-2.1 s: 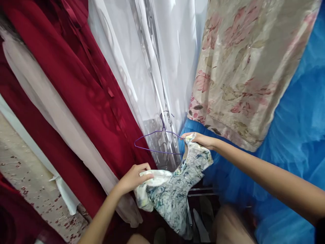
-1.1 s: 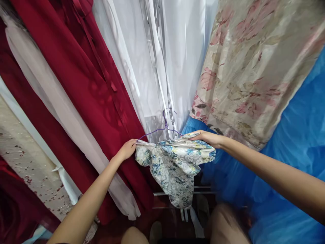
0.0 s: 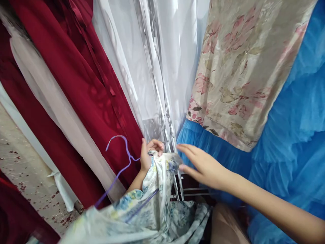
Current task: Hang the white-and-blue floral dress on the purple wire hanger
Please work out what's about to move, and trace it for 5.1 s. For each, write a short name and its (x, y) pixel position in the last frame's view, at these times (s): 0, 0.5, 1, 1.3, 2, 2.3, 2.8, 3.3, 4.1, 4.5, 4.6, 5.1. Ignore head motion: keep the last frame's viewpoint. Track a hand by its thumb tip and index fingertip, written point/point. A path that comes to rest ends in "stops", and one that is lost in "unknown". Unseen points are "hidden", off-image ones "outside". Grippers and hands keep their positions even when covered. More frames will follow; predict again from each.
white-and-blue floral dress: (145, 210) (179, 181) (177, 183) (174, 178) (181, 166) (179, 166) (183, 174) (178, 158) (214, 203) (213, 225) (214, 206) (187, 179)
purple wire hanger: (130, 166) (182, 124) (174, 136) (174, 136) (174, 136) (174, 136) (174, 136) (174, 136) (174, 136) (174, 136) (174, 136) (171, 137)
left hand: (146, 138)/(160, 149) (149, 153)/(165, 160) (158, 191)/(157, 189) (163, 194)/(163, 193) (187, 202)/(193, 197) (182, 207)/(190, 202) (178, 144)/(179, 144) (138, 135)/(139, 138) (214, 195)/(214, 193) (199, 217)/(194, 231) (193, 210)/(188, 221) (156, 176)/(159, 174)
right hand: (181, 173)/(174, 154) (218, 144)/(212, 144) (231, 159)/(228, 156) (180, 187)/(180, 196) (190, 181)/(188, 186) (179, 140)/(179, 144) (183, 148)/(186, 150) (180, 166)/(185, 170) (211, 185)/(200, 198) unknown

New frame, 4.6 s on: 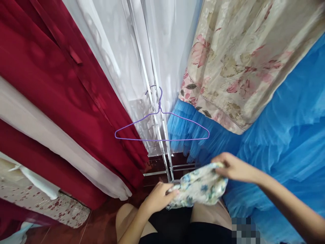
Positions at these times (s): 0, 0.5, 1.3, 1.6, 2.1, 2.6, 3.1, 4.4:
white-and-blue floral dress: (198, 187) (173, 165) (164, 163) (178, 165) (164, 165) (155, 165) (156, 161) (160, 157)
purple wire hanger: (161, 121) (155, 121) (157, 118) (178, 118) (162, 118) (151, 119) (147, 121) (147, 121)
left hand: (179, 190)/(173, 199) (140, 164)/(144, 162) (121, 125)/(123, 122) (148, 122)/(146, 122) unknown
right hand: (216, 171)/(224, 174) (184, 121)/(182, 118) (197, 130)/(192, 133) (223, 151)/(214, 146) (230, 205)/(204, 197) (199, 195)/(188, 198) (161, 172)/(166, 180) (161, 167)/(169, 176)

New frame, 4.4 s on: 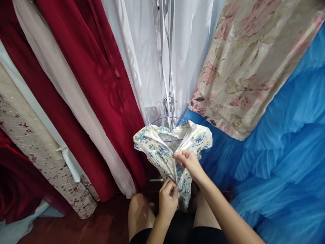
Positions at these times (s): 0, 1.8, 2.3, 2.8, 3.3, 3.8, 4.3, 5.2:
white-and-blue floral dress: (172, 152) (174, 162) (179, 180) (200, 161) (175, 154) (174, 151) (178, 155) (161, 173)
purple wire hanger: (168, 120) (168, 120) (168, 120) (168, 120) (167, 120) (167, 118) (168, 119) (171, 130)
right hand: (173, 159)/(179, 167) (181, 160)/(184, 166) (182, 160)/(173, 165) (208, 127)/(211, 131) (191, 129)/(185, 125) (191, 129)/(185, 128) (204, 127)/(200, 129) (215, 142)/(209, 145)

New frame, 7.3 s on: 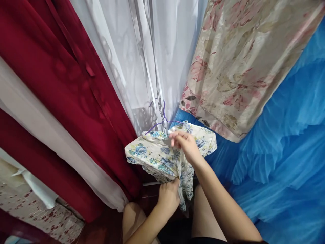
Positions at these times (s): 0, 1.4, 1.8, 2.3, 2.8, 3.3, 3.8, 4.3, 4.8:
white-and-blue floral dress: (170, 156) (172, 150) (168, 152) (171, 164) (172, 170) (169, 167) (172, 147) (186, 166) (193, 201)
left hand: (173, 193)/(178, 182) (175, 161)/(176, 160) (174, 164)/(175, 165) (168, 158)/(165, 148) (169, 140)/(171, 141) (163, 137)/(165, 138) (115, 137)/(117, 139) (150, 156)/(151, 156) (191, 175)/(196, 179)
right hand: (173, 134)/(171, 137) (180, 158)/(176, 153) (176, 157)/(176, 153) (172, 147)/(178, 147) (173, 145)/(176, 147) (170, 148)/(175, 154) (169, 165)/(166, 155) (192, 172)/(196, 161) (194, 188)/(187, 186)

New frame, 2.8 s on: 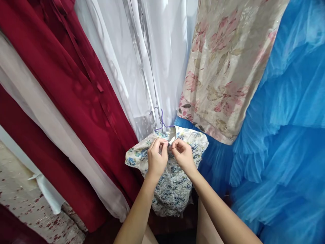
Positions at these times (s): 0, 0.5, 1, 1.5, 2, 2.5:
white-and-blue floral dress: (170, 169) (167, 167) (171, 150) (185, 169) (190, 198) (198, 164)
left hand: (167, 143)/(168, 144) (162, 140)/(163, 141) (120, 142)/(122, 144) (152, 160)/(153, 160) (188, 175)/(193, 179) (177, 179)/(175, 184)
right hand: (170, 147)/(173, 149) (168, 151)/(173, 156) (168, 167)/(165, 158) (191, 175)/(195, 164) (190, 186)/(184, 185) (205, 127)/(206, 128)

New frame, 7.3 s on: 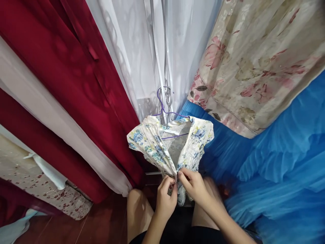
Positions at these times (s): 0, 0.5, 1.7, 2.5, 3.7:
white-and-blue floral dress: (172, 149) (169, 153) (178, 154) (177, 150) (200, 173)
left hand: (175, 185)/(176, 189) (185, 202)/(188, 205) (169, 127)/(172, 131) (131, 142)/(136, 138) (178, 178)/(173, 188)
right hand: (180, 173)/(184, 184) (173, 118)/(177, 121) (173, 129)/(175, 134) (179, 174)/(182, 178) (221, 135)/(226, 137)

